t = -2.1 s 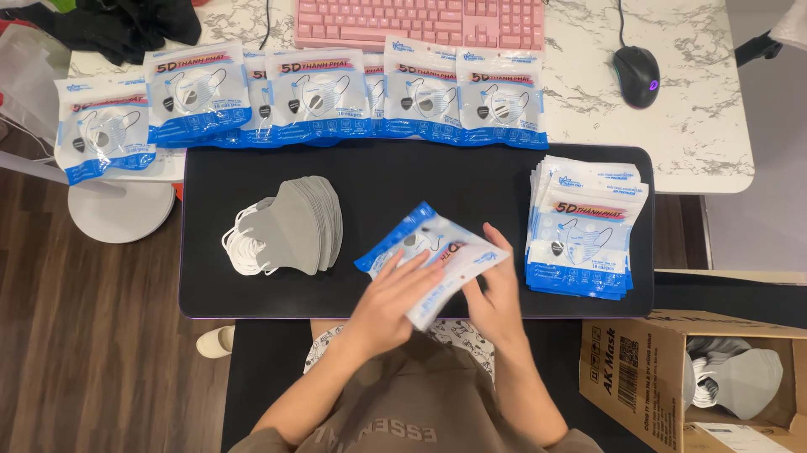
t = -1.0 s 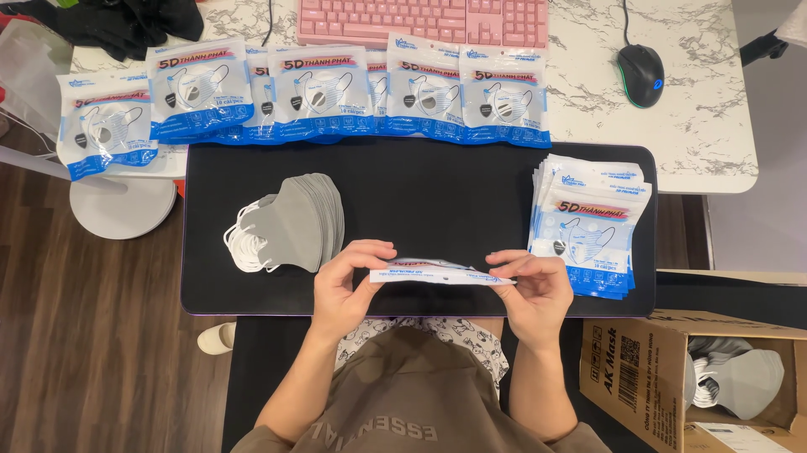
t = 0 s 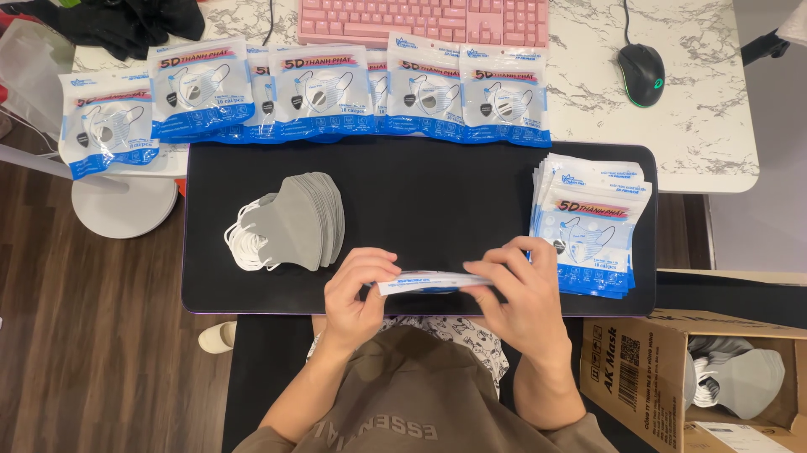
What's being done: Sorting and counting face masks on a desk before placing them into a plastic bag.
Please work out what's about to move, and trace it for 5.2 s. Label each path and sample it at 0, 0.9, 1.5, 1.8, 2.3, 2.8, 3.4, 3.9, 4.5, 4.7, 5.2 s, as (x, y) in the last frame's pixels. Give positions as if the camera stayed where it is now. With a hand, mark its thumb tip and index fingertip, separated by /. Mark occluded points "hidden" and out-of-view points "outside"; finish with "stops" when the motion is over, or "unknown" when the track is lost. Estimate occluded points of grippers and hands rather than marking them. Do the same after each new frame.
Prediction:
blue and white mask bag: (434, 283) (428, 288) (426, 290) (427, 294) (412, 233) (444, 115) (415, 81) stops
left hand: (391, 273)/(397, 280) (406, 280)/(414, 286) (417, 284)/(421, 287) (425, 292)/(428, 296) (408, 266)/(396, 253) (375, 342)/(368, 349) (331, 395)/(330, 417) (313, 386)/(313, 385) (309, 399)/(309, 395) (316, 390)/(315, 390) (280, 298)/(280, 289)
right hand: (464, 278)/(466, 271) (440, 286)/(443, 281) (437, 283)/(430, 288) (438, 286)/(428, 292) (415, 309)/(440, 248) (458, 124)/(492, 112) (443, 72)/(471, 68) (457, 141)/(467, 129) (462, 183)/(468, 174) (458, 186)/(464, 177) (448, 209)/(443, 194)

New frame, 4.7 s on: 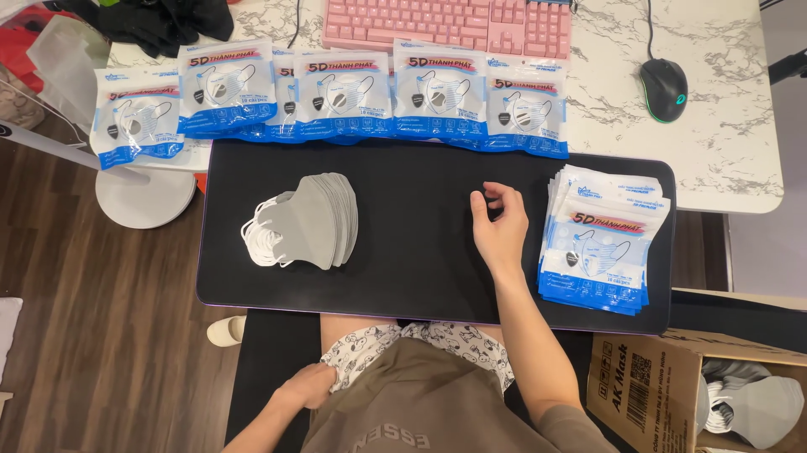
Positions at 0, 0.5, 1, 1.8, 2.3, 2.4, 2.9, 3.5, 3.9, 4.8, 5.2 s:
small bunch of gray face masks: hidden hidden (297, 215) (446, 236) (449, 240) (446, 240) (444, 237) (439, 237) (437, 237) (446, 239) (444, 240)
gray face mask: hidden hidden hidden (309, 225) (309, 225) (309, 225) (309, 225) (310, 225) (307, 226) (446, 239) (445, 240)
left hand: (322, 390)/(321, 389) (297, 296)/(297, 287) (301, 203)/(283, 188) (444, 220)/(437, 211) (445, 224)/(434, 205) (419, 222)/(411, 205) (309, 203)/(306, 180) (307, 203)/(301, 188) (308, 202)/(297, 196) (438, 217)/(437, 206) (440, 218)/(439, 208)
right hand: (477, 195)/(483, 187) (466, 218)/(462, 203) (516, 210)/(443, 192) (476, 214)/(435, 211) (462, 218)/(436, 209) (466, 217)/(433, 205) (474, 213)/(431, 204) (456, 223)/(426, 210) (452, 224)/(424, 209) (462, 217)/(437, 209) (448, 233)/(437, 221)

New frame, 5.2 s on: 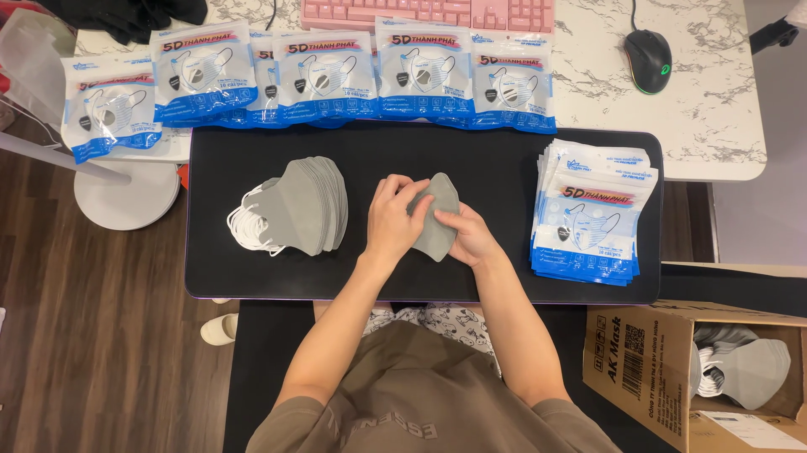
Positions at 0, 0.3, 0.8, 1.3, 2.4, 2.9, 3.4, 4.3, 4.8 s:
gray face mask: (291, 208) (291, 208) (291, 208) (299, 206) (435, 220) (434, 217) (426, 217) stops
left hand: (428, 196)/(426, 186) (428, 198)/(425, 185) (297, 180)/(287, 159) (293, 178)/(283, 169) (432, 190)/(428, 183) (434, 187)/(427, 182) (377, 181)/(366, 167) (294, 185)/(279, 171) (278, 179)/(280, 181)

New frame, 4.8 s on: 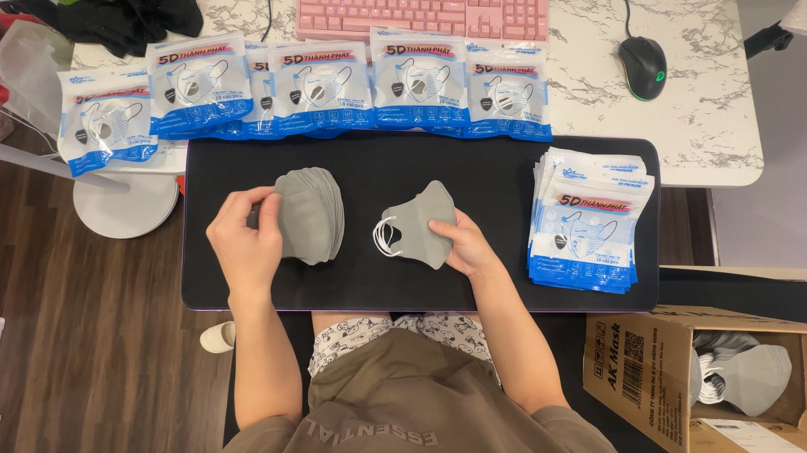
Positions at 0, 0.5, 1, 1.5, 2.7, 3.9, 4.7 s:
gray face mask: (296, 219) (422, 231) (432, 227) (421, 226) (421, 226) hidden hidden
gray face mask: hidden (290, 218) (290, 218) (290, 218) (290, 218) (423, 230) (430, 225)
left hand: (274, 191)/(277, 192) (415, 207)/(413, 199) (420, 199)/(417, 196) (493, 324)/(494, 318) (303, 213)/(301, 188) (415, 207)/(417, 199) (420, 198)/(418, 194)

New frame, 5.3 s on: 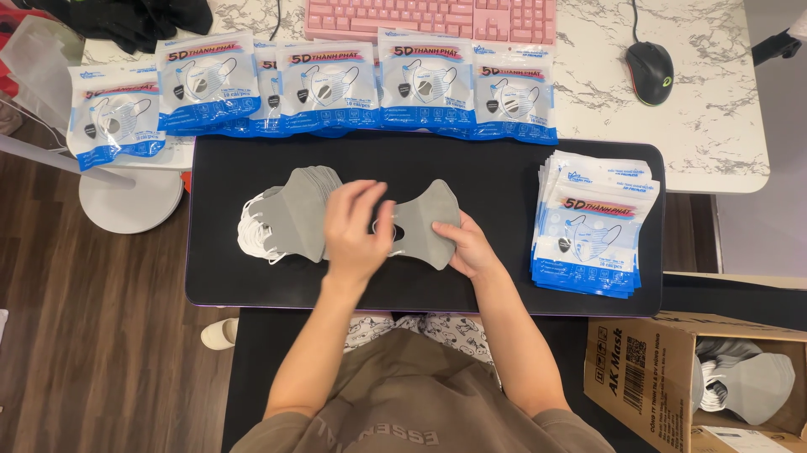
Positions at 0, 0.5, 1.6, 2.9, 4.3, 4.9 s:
gray face mask: (294, 215) (303, 216) (347, 230) (435, 226) (426, 225) hidden
gray face mask: hidden hidden hidden (295, 217) (301, 215) (422, 231)
left hand: (385, 198)/(383, 187) (299, 193)/(292, 174) (337, 209)/(339, 198) (428, 201)/(419, 186) (281, 188)/(279, 184) (412, 202)/(411, 192)

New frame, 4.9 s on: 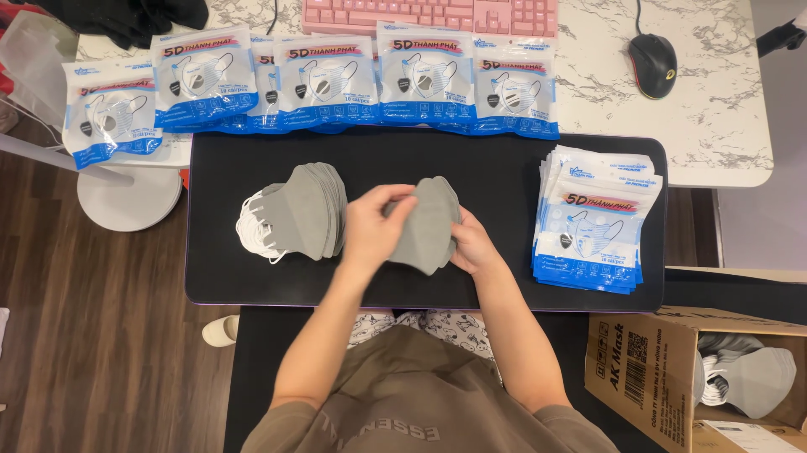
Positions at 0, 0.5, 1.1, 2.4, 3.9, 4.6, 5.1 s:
gray face mask: (296, 214) (296, 214) (296, 214) (301, 211) (433, 225) stops
left hand: (411, 199)/(411, 189) (424, 193)/(423, 189) (394, 195)/(390, 183) (295, 186)/(287, 174) (423, 195)/(421, 190) stops
right hand: (434, 221)/(430, 209) (441, 213)/(426, 203) (433, 223)/(428, 204) (432, 223)/(426, 204) (457, 196)/(430, 194) (434, 221)/(427, 204) (432, 221)/(427, 204)

